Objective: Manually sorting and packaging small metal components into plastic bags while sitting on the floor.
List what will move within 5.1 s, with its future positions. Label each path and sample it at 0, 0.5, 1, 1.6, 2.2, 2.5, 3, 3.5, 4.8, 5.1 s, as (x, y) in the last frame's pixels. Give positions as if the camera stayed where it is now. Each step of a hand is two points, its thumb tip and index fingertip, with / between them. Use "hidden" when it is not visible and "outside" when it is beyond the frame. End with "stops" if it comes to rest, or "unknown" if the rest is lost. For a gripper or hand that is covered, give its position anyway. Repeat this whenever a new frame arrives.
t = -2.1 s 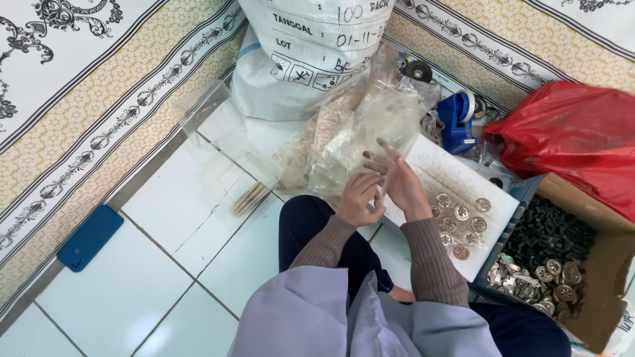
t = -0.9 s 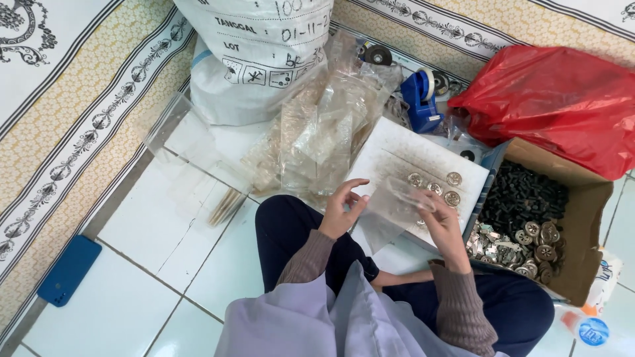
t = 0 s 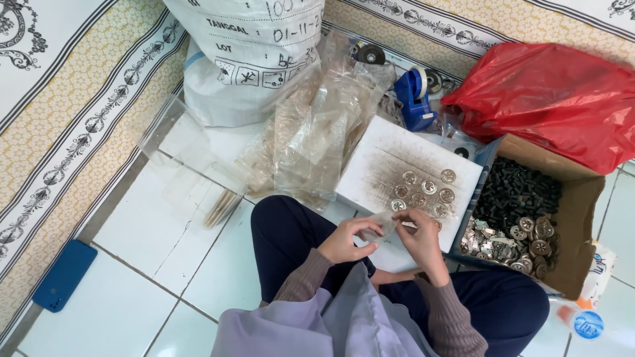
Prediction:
small clear plastic bag: (382, 233) (377, 233) (378, 233) (377, 237) (403, 206) (401, 209) (399, 225) (392, 229) (385, 191) (396, 200)
left hand: (378, 243)/(382, 234) (384, 211)/(398, 206) (386, 208)/(372, 218) (386, 211)/(379, 221) (392, 193)/(391, 189) (384, 186)/(384, 186) (390, 207)/(383, 209) (385, 208)/(372, 219) (368, 176)/(362, 186) (385, 189)/(376, 195)
right hand: (397, 225)/(393, 218) (384, 229)/(382, 220) (394, 229)/(392, 224) (386, 225)/(382, 217) (428, 194)/(424, 185) (423, 197)/(430, 181) (412, 224)/(413, 217) (396, 238)/(389, 232) (411, 214)/(413, 211) (408, 207)/(411, 203)

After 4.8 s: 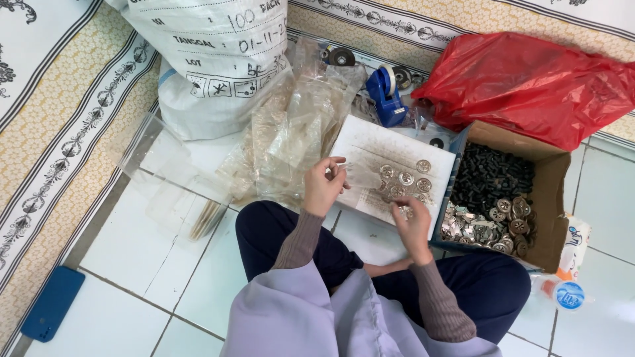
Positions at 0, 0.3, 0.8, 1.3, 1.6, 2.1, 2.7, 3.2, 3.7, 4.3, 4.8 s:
small clear plastic bag: (359, 183) (371, 191) (367, 175) (359, 152) (366, 156) (365, 176) (378, 178) (369, 157) (372, 156) (378, 171) (370, 156)
round metal disc: hidden hidden (356, 179) (348, 171) (346, 182) (342, 201) (351, 199) (344, 179) hidden hidden hidden
round metal disc: (380, 184) (380, 184) (380, 184) (379, 190) (375, 210) (414, 181) (400, 154) (357, 183) hidden hidden hidden
round metal disc: (387, 172) (387, 172) (387, 172) (387, 172) (387, 172) (387, 172) (386, 170) (385, 170) (373, 208) (391, 152) (355, 165)
left hand: (342, 170)/(336, 180) (360, 182)/(352, 188) (357, 168)/(347, 176) (350, 135)/(338, 146) (354, 142)/(343, 153) (368, 146)/(358, 151) (395, 146)/(387, 148) (366, 125)/(357, 134) (367, 137)/(359, 143) (383, 146)/(374, 154) (360, 133)/(353, 139)
right hand: (390, 205)/(392, 201) (383, 197)/(385, 192) (399, 169)/(398, 161) (362, 215)/(372, 192) (374, 221)/(371, 213) (422, 183)/(425, 178) (413, 156)/(411, 149) (365, 190)/(377, 172) (374, 217)/(370, 213) (400, 153)/(399, 150) (412, 159)/(409, 150)

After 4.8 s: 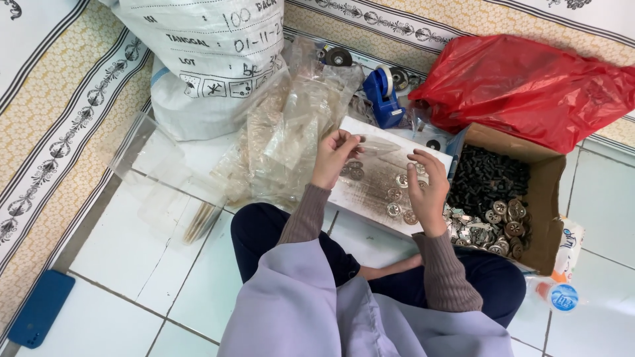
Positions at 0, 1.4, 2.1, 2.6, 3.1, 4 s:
small clear plastic bag: (369, 161) (379, 185) (367, 162) (374, 172) (371, 179) (356, 170)
round metal disc: (394, 210) (406, 171) hidden hidden hidden hidden
round metal disc: (394, 194) (394, 194) (395, 194) (385, 214) (427, 187) hidden
left hand: (359, 137)/(352, 144) (399, 162)/(390, 164) (356, 136)/(349, 139) (368, 152)/(357, 156) (397, 172)/(392, 169) (345, 147)/(337, 148)
right hand: (411, 163)/(409, 155) (409, 176)/(414, 168) (389, 199)/(396, 183) (382, 228)/(379, 216) (439, 190)/(443, 187) (376, 201)/(390, 182)

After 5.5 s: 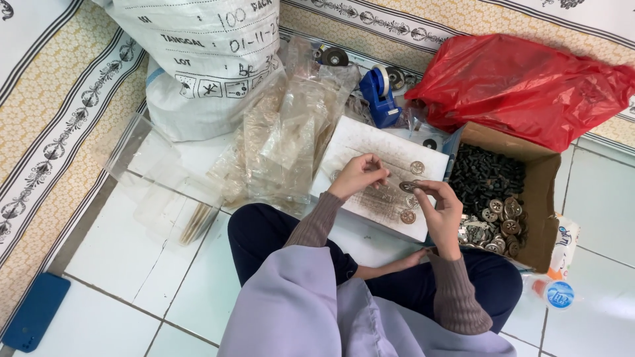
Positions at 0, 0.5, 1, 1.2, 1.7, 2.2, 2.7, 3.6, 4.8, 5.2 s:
small clear plastic bag: (375, 182) (374, 176) (361, 179) (377, 183) (381, 185) (387, 182) (372, 181) (384, 183) (381, 180) (384, 185)
round metal disc: (408, 217) (408, 217) (404, 212) (401, 214) (423, 201) hidden hidden hidden hidden hidden
round metal disc: (412, 201) (412, 201) (412, 201) (412, 201) (412, 201) (410, 202) (409, 202) (394, 214) hidden hidden
round metal disc: (419, 185) (419, 185) (419, 185) (419, 185) (419, 185) (419, 185) (419, 185) (419, 185) (409, 198) (388, 215)
left hand: (388, 172)/(383, 169) (371, 157)/(366, 155) (354, 163)/(346, 160) (380, 164)/(374, 160) (396, 170)/(391, 168) (387, 163)/(381, 161) (363, 164)/(354, 160) (384, 163)/(378, 162) (369, 161)/(361, 159) (379, 162)/(374, 160)
right hand: (417, 189)/(419, 182) (413, 182)/(414, 173) (383, 226)/(397, 208) (389, 234)/(395, 213) (429, 204)/(429, 199) (409, 177)/(412, 165) (388, 210)/(408, 195) (395, 217)/(395, 213) (390, 211)/(404, 194) (382, 229)/(385, 214)

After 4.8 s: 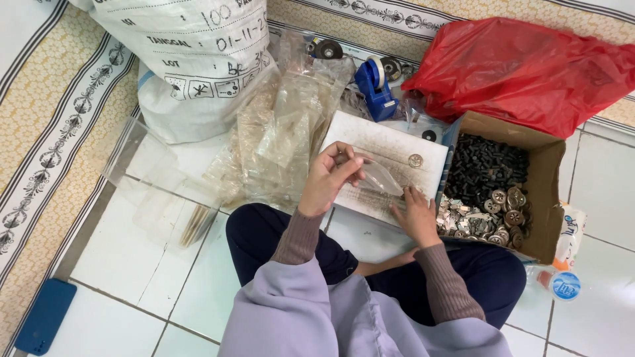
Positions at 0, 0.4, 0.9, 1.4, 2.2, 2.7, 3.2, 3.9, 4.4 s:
small clear plastic bag: (375, 178) (380, 181) (386, 184) (385, 186) (370, 168) (377, 173) (388, 179) (384, 176) (386, 172)
round metal disc: (407, 194) (386, 211) (427, 183) (395, 174) hidden hidden hidden hidden hidden
round metal disc: (415, 160) (415, 160) (415, 160) (415, 160) (411, 166) (415, 170) (422, 175) hidden hidden
left hand: (362, 159)/(354, 157) (375, 158)/(369, 156) (383, 164)/(377, 163) (383, 166)/(377, 165) (358, 152)/(349, 150) (374, 150)/(367, 150) (378, 160)/(373, 159) (370, 156)/(364, 155) (354, 151)/(348, 150)
right hand: (390, 206)/(405, 189) (383, 224)/(386, 210) (434, 186)/(432, 180) (404, 172)/(402, 169) (391, 180)/(402, 171) (383, 223)/(379, 212) (433, 174)/(441, 162) (408, 185)/(416, 155) (410, 184)/(403, 198)

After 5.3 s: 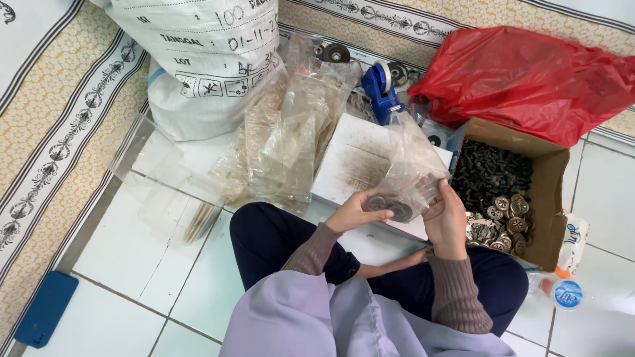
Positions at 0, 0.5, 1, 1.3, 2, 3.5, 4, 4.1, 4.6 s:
small clear plastic bag: (409, 174) (414, 190) (419, 173) (401, 181) (405, 189) (388, 195) (386, 195) (387, 197) (394, 193)
left hand: (394, 214)/(398, 190) (387, 221)/(390, 206) (383, 201)/(381, 191) (393, 182)/(392, 172) (381, 179)/(385, 191) (380, 180)/(374, 177) (364, 179)/(364, 178) (365, 179)/(365, 178) (373, 188)/(379, 186)
right hand: (443, 178)/(432, 180) (449, 178)/(435, 177) (444, 172)/(417, 170) (412, 183)/(394, 188) (432, 188)/(433, 193) (414, 196)/(401, 203) (414, 198)/(399, 205) (415, 196)/(404, 202) (422, 191)/(421, 199)

